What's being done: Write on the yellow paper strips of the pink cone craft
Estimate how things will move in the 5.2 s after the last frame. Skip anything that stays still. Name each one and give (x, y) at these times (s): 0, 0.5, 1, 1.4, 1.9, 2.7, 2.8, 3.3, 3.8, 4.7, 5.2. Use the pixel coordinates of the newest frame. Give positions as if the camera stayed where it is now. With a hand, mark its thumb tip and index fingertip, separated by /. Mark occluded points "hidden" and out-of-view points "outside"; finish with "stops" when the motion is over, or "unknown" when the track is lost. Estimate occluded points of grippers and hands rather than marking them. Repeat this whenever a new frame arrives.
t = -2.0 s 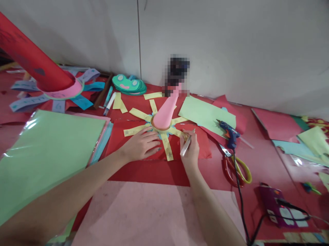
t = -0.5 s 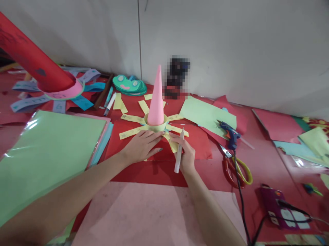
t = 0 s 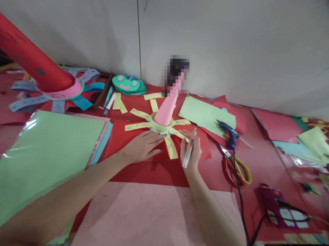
white marker pen: (189, 150) (178, 146) (179, 148) (179, 146) (178, 146) (178, 146) (178, 146) (178, 146) (178, 145) (171, 148) (169, 148)
left hand: (161, 150)/(165, 140) (160, 144)/(164, 133) (160, 141)/(160, 130) (160, 143)/(163, 136) (159, 142)/(162, 131) (165, 149)/(168, 133) (166, 151)/(169, 135) (163, 148)/(167, 137) (158, 141)/(158, 129) (159, 136)/(161, 127) (158, 135)/(161, 129)
right hand: (185, 139)/(183, 134) (174, 139)/(173, 132) (178, 140)/(175, 134) (178, 140)/(175, 133) (176, 140)/(174, 134) (175, 139)/(174, 134) (175, 140)/(175, 134) (175, 140)/(174, 135) (175, 140)/(174, 133) (169, 140)/(165, 134) (166, 142)/(165, 135)

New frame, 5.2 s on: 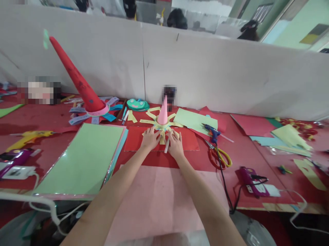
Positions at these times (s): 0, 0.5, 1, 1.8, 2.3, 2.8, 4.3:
white marker pen: (168, 143) (167, 143) (177, 141) (179, 141) stops
left hand: (160, 136)/(162, 131) (159, 135)/(161, 132) (160, 136)/(161, 131) (151, 133)/(149, 129) (151, 135)/(149, 130) (150, 129)/(147, 123) (163, 138)/(165, 133)
right hand: (165, 139)/(164, 135) (166, 139)/(163, 134) (174, 134)/(171, 132) (176, 135)/(175, 131) (176, 135)/(177, 132) (176, 135)/(178, 132) (177, 133)/(176, 129)

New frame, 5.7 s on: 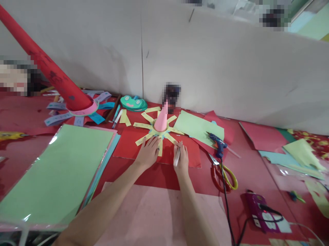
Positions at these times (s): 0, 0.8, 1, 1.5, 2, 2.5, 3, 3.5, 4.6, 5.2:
white marker pen: (178, 155) (177, 157) (178, 156) (173, 154) (183, 158) (185, 158) (184, 150) (181, 150) (179, 150) (177, 151)
left hand: (156, 148)/(161, 139) (158, 150)/(161, 140) (158, 151)/(163, 142) (158, 147)/(162, 142) (157, 150)/(163, 144) (161, 153)/(164, 144) stops
right hand: (176, 147)/(174, 143) (174, 147)/(173, 142) (174, 146)/(172, 141) (169, 146)/(166, 142) (173, 145)/(168, 145) (173, 147)/(167, 152) (177, 143)/(175, 147) (168, 143)/(174, 152) (166, 144)/(172, 152) (165, 145)/(171, 153)

